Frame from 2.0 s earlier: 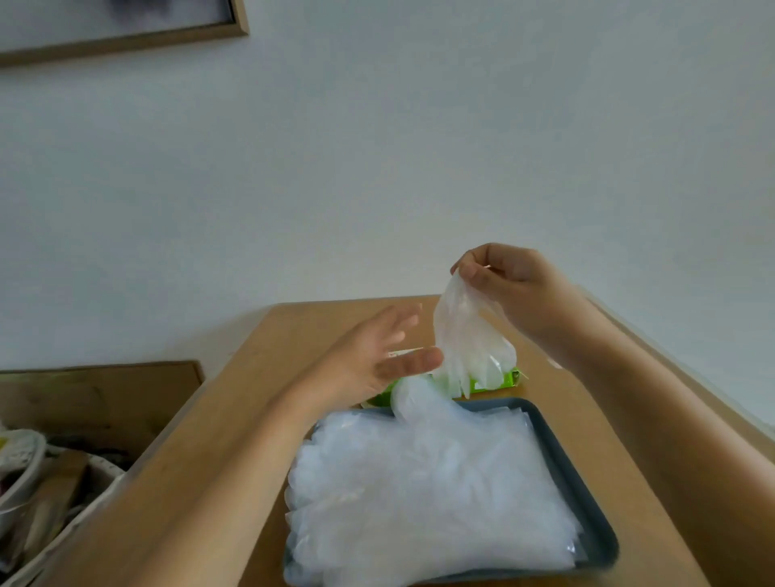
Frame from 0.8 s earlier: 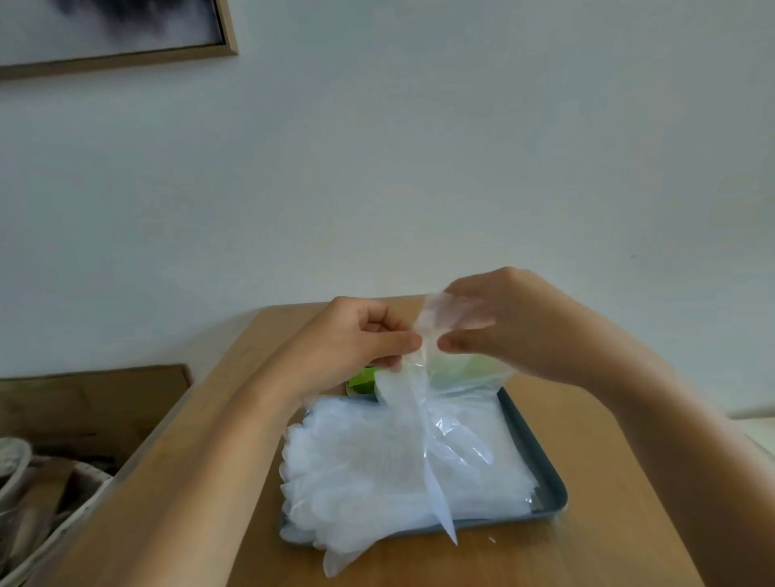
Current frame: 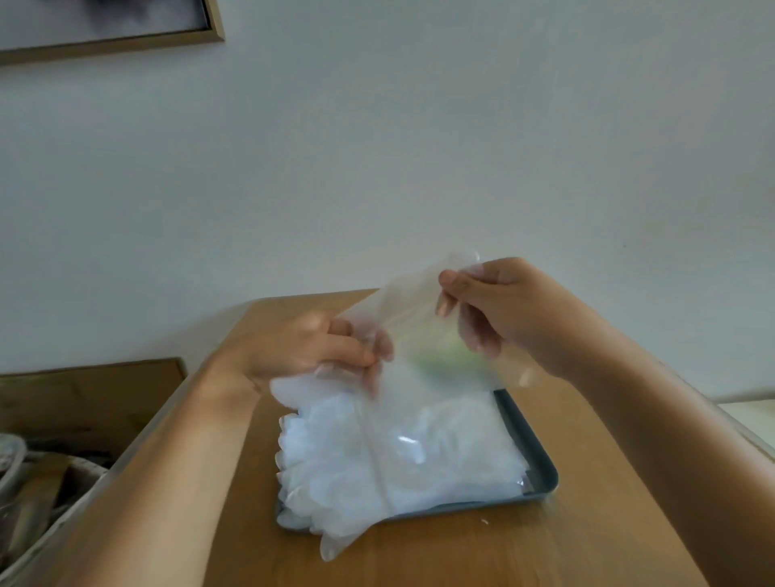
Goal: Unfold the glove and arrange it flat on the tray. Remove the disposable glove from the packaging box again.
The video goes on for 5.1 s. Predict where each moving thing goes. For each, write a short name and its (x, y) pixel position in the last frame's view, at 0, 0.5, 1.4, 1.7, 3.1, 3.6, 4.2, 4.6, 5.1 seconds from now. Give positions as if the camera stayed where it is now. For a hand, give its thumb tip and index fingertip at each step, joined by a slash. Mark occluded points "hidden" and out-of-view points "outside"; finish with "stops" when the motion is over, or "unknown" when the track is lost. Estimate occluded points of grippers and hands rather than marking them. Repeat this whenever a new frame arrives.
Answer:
clear disposable plastic glove: (406, 369) (402, 429) (411, 436) (412, 440) hidden hidden hidden hidden hidden
clear disposable plastic glove: hidden hidden hidden hidden hidden hidden (429, 329) (414, 343) (414, 290)
left hand: (380, 363)/(375, 372) (322, 422)/(340, 413) (429, 449)/(425, 392) (416, 422)/(414, 378) (375, 345)/(372, 325) (380, 357)/(380, 337) stops
right hand: (441, 273)/(442, 319) (465, 391)/(478, 419) (460, 403)/(481, 416) (457, 404)/(468, 410) (413, 347)/(408, 346) (411, 342)/(410, 345) (433, 296)/(432, 296) (421, 329)/(420, 333) (450, 274)/(444, 270)

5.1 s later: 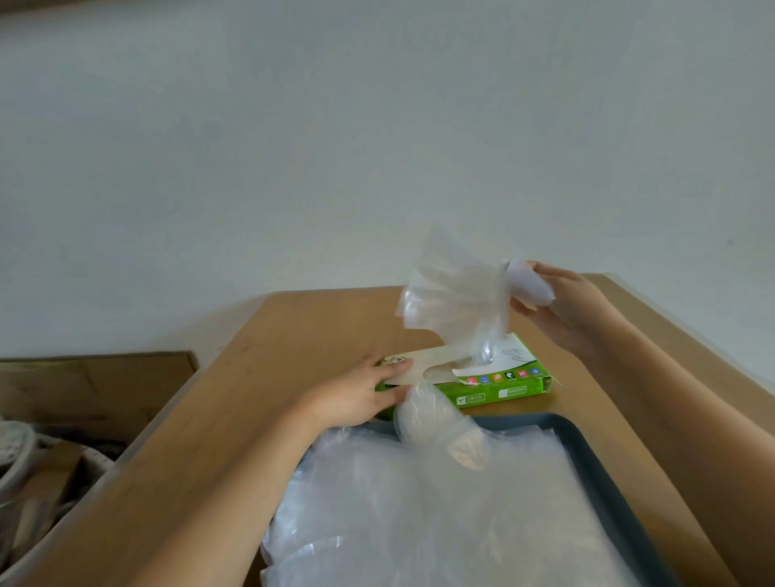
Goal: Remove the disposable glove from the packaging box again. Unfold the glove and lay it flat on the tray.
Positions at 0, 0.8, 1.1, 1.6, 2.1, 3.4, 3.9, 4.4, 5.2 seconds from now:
clear disposable plastic glove: (460, 297) (481, 317) (453, 336) (366, 347) (355, 321) (446, 340) (484, 351) (423, 436) (385, 420)
clear disposable plastic glove: (478, 303) (504, 336) (488, 361) (514, 346) (485, 378) hidden hidden hidden hidden
left hand: (412, 386)/(414, 355) (416, 286)/(441, 313) (447, 327)/(437, 318) (325, 336)/(318, 349) (344, 248)/(332, 279) (372, 243)/(404, 281) (412, 314)/(435, 318) (346, 310)/(406, 321) (292, 413)/(294, 399)
right hand: (510, 278)/(504, 273) (470, 272)/(481, 254) (449, 291)/(461, 278) (493, 297)/(491, 285) (436, 328)/(433, 344) (471, 276)/(468, 282) (576, 276)/(538, 274) (417, 318)/(457, 334) (476, 343)/(433, 337)

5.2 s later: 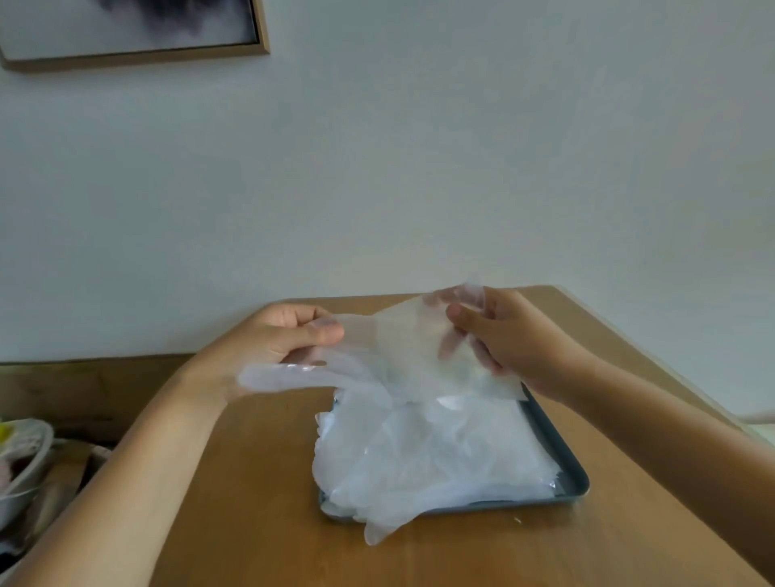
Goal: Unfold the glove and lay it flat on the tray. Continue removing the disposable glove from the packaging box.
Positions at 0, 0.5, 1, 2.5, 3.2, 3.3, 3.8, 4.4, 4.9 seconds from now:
clear disposable plastic glove: (402, 357) (426, 434) (438, 441) (433, 446) (419, 449) (421, 450) (437, 445) hidden hidden
clear disposable plastic glove: hidden (471, 341) (471, 341) (471, 341) (471, 341) (471, 341) (471, 341) (510, 294) (503, 335)
left hand: (361, 338)/(346, 346) (353, 399)/(353, 376) (454, 461)/(444, 459) (450, 465)/(455, 419) (419, 503)/(392, 403) (410, 508)/(387, 406) (439, 356)/(420, 333) (462, 369)/(443, 331) (464, 318)/(469, 334)
right hand: (455, 310)/(430, 307) (484, 407)/(470, 385) (466, 414)/(452, 388) (439, 322)/(425, 316) (446, 490)/(418, 412) (450, 494)/(420, 412) (498, 360)/(459, 326) (528, 274)/(530, 296) (506, 280)/(481, 310)

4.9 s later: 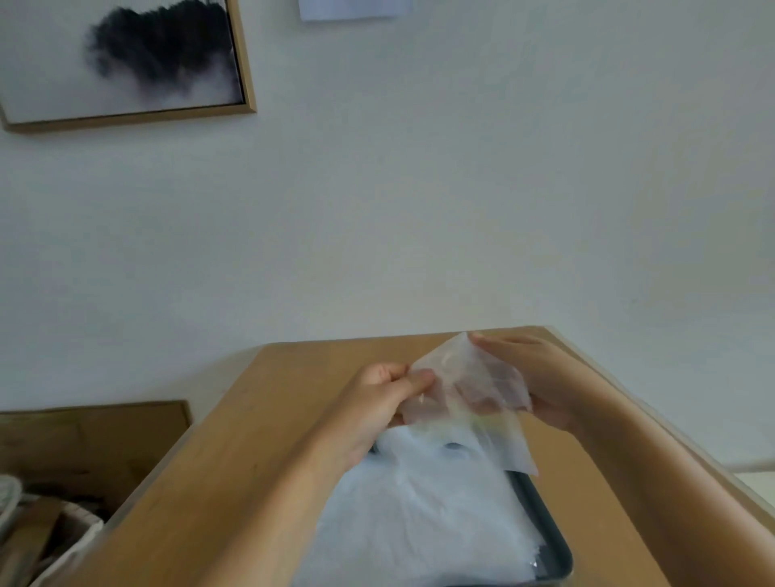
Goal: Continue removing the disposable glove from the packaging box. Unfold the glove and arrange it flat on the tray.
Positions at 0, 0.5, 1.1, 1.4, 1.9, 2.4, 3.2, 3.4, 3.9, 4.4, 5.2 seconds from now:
clear disposable plastic glove: (470, 393) (396, 370) (497, 443) (488, 461) (388, 507) (359, 461) (404, 509) (404, 504) (414, 513) (418, 506) (403, 512)
left hand: (432, 373)/(438, 390) (403, 427)/(415, 400) (477, 463)/(460, 338) (447, 442)/(439, 431) (383, 484)/(378, 471) (296, 473)/(308, 452) (368, 484)/(361, 479) (348, 471)/(330, 469) (434, 526)/(443, 476) (439, 543)/(451, 504) (404, 565)/(390, 470)
right hand: (474, 333)/(450, 364) (428, 366)/(417, 351) (479, 411)/(426, 434) (480, 403)/(422, 377) (391, 421)/(395, 428) (407, 384)/(407, 401) (477, 474)/(474, 482) (483, 484)/(480, 491) (478, 494)/(479, 498) (430, 466)/(412, 462) (441, 563)/(417, 476)

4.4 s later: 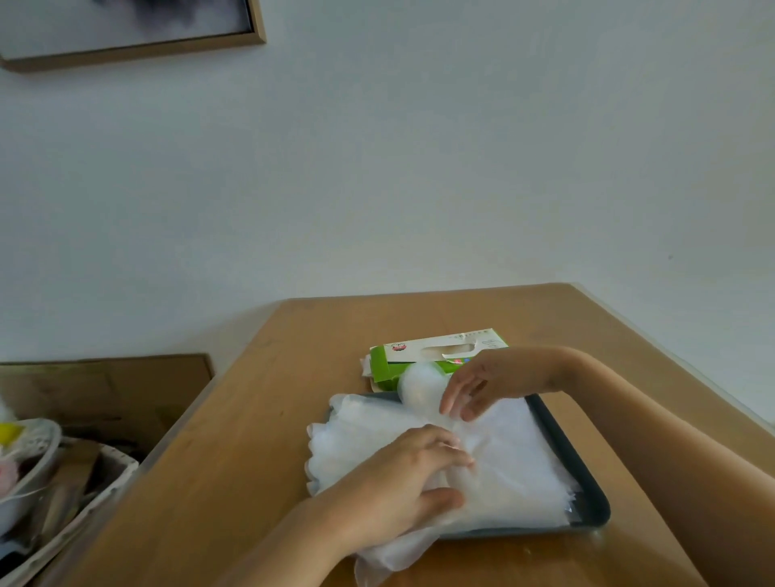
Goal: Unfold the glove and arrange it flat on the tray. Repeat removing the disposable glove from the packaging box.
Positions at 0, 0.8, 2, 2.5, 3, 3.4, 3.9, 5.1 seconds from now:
clear disposable plastic glove: (448, 454) (432, 459) hidden hidden hidden hidden hidden hidden
clear disposable plastic glove: hidden hidden hidden hidden (452, 350) (454, 296) (460, 324) (429, 389)
left hand: (470, 489)/(481, 453) (435, 508)/(417, 420) (411, 362)/(410, 339) (408, 368)/(409, 341) (410, 367)/(411, 339) (413, 364)/(412, 338) (427, 304)/(440, 370) (394, 277)/(395, 264)
right hand: (459, 417)/(440, 412) (473, 507)/(446, 425) (453, 352)/(452, 356) (444, 361)/(441, 358) (456, 333)/(455, 340) (474, 254)/(461, 264) (464, 254)/(445, 272) (395, 369)/(403, 249)

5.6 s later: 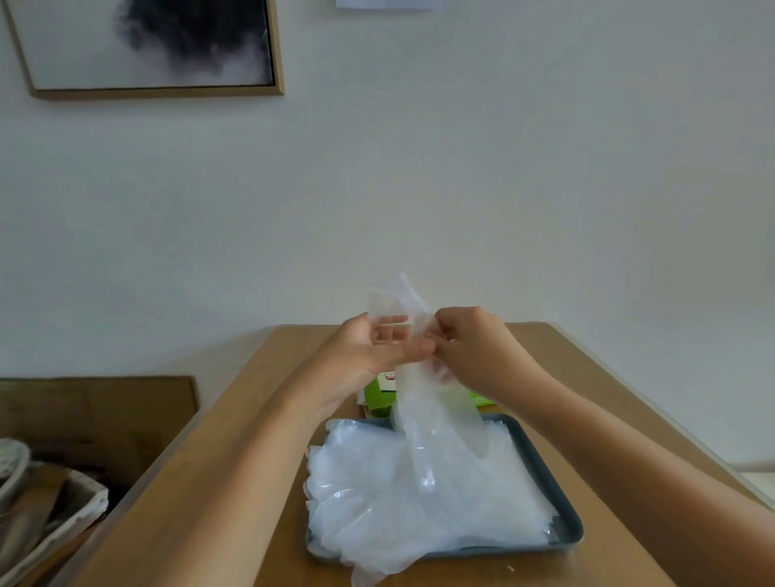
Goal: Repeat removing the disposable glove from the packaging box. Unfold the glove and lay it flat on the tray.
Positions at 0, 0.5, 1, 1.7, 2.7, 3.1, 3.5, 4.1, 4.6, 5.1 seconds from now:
clear disposable plastic glove: (430, 393) (424, 401) (403, 451) (418, 482) (430, 485) hidden hidden hidden hidden hidden
clear disposable plastic glove: hidden hidden hidden hidden hidden hidden hidden hidden (451, 370) (444, 339)
left hand: (440, 343)/(416, 316) (397, 363)/(407, 367) (382, 423)/(395, 408) (377, 375)/(376, 374) (371, 530)/(379, 431) (397, 386)/(391, 363) (406, 393)/(403, 369) (402, 396)/(404, 371) (402, 398)/(403, 374) (404, 331)/(421, 339)
right hand: (428, 337)/(433, 354) (457, 378)/(444, 385) (430, 369)/(432, 390) (473, 438)/(488, 459) (495, 526)/(456, 441) (441, 369)/(436, 370) (435, 379)/(432, 383) (432, 388)/(432, 389) (453, 349)/(451, 354) (464, 310)/(444, 310)

